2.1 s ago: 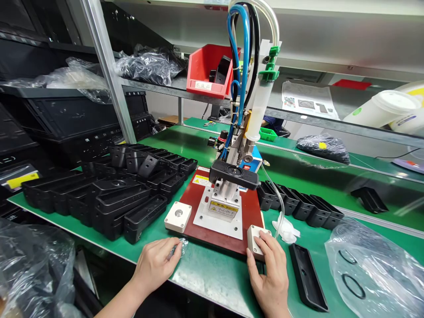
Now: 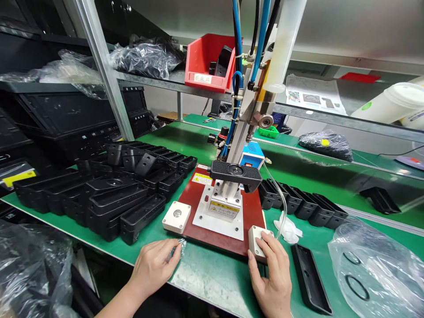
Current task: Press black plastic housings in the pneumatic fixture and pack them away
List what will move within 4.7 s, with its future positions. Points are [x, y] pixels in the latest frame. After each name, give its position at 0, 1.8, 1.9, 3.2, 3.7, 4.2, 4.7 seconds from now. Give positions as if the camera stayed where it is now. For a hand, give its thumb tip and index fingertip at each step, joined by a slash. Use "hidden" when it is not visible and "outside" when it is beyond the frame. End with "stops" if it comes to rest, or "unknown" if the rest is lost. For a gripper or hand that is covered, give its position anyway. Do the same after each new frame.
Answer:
black plastic housing shell: [311, 278] [312, 275] [310, 273] [321, 274] [257, 270] [241, 168] [234, 168]
small crumpled clear plastic piece: [181, 246] hidden hidden [190, 278] [210, 274] hidden hidden
left hand: [178, 245]/[179, 248] [179, 248]/[169, 266] [179, 249]/[169, 266] [210, 271]/[196, 277] outside/[237, 242] [229, 176]/[226, 153] [215, 154]/[221, 154]
right hand: [252, 253]/[258, 240] [301, 269]/[317, 257] [296, 269]/[315, 257] [331, 289]/[330, 276] [273, 298]/[268, 252] [250, 182]/[249, 160] [251, 163]/[242, 158]

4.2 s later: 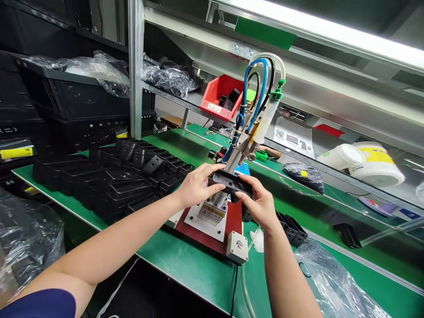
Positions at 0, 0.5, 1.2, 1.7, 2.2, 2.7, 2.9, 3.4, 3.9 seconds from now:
left hand: [223, 187]/[223, 170] [215, 169]/[219, 169] [213, 170]/[220, 170] [214, 170]/[219, 170] [219, 172]/[222, 171] stops
right hand: [236, 193]/[238, 178] [239, 181]/[233, 176] [246, 181]/[236, 177] [246, 182]/[235, 177] [241, 176]/[232, 175] [243, 181]/[234, 174] [243, 179]/[233, 174] [239, 177]/[231, 176] [240, 178]/[231, 176]

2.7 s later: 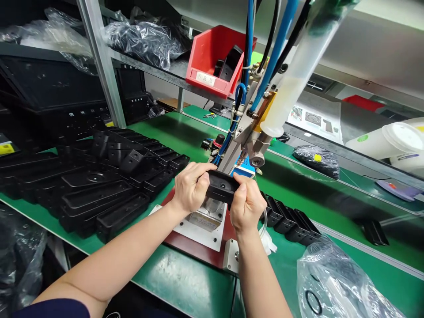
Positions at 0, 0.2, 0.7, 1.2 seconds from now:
right hand: [243, 186]/[230, 175] [243, 184]/[229, 175] [237, 179]/[228, 175] [238, 181]/[228, 176]

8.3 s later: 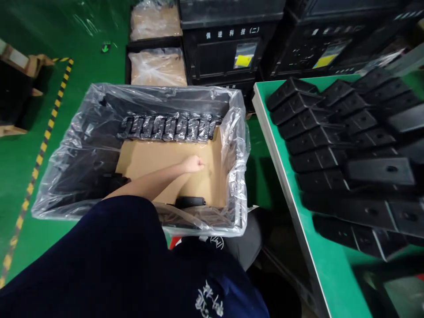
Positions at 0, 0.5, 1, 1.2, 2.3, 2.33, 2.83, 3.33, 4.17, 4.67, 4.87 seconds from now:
black ribbed cover plate: [190, 202] [192, 201] [270, 224] outside outside outside outside hidden hidden hidden hidden
left hand: [204, 166]/[200, 166] [193, 200]/[188, 201] [277, 255]/[274, 225] outside unknown

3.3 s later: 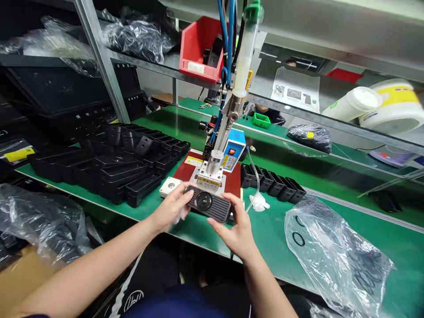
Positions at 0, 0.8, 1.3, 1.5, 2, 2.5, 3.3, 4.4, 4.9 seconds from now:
black ribbed cover plate: [208, 202] [220, 156] [217, 157] stops
black rubber O-ring: [298, 238] [298, 238] [299, 241] [299, 241] [286, 206] hidden hidden hidden hidden
small crumpled clear plastic piece: [182, 214] [167, 214] [159, 214] [157, 214] hidden hidden hidden hidden hidden
left hand: [197, 192]/[198, 189] [207, 147]/[209, 148] [165, 202]/[165, 199] [167, 205]/[166, 203] [168, 207]/[169, 205] [167, 205]/[170, 205] [165, 202]/[166, 197] unknown
right hand: [210, 218]/[222, 194] [225, 159]/[225, 152] [292, 230]/[288, 229] [295, 243]/[297, 244] [284, 213]/[284, 217] [220, 153]/[219, 156] [231, 188]/[236, 172] [307, 278]/[304, 267] outside

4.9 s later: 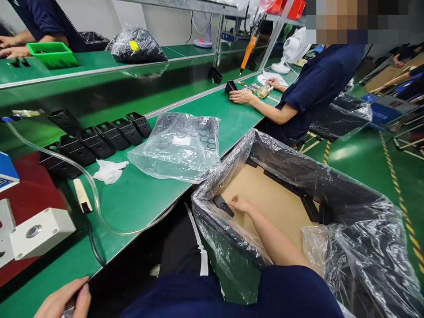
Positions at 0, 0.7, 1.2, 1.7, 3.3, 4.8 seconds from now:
black plastic housing shell: [223, 206] [229, 185] outside outside outside hidden
small crumpled clear plastic piece: hidden [71, 291] outside hidden hidden hidden
right hand: [229, 199]/[231, 199] [221, 197]/[221, 188] outside outside unknown

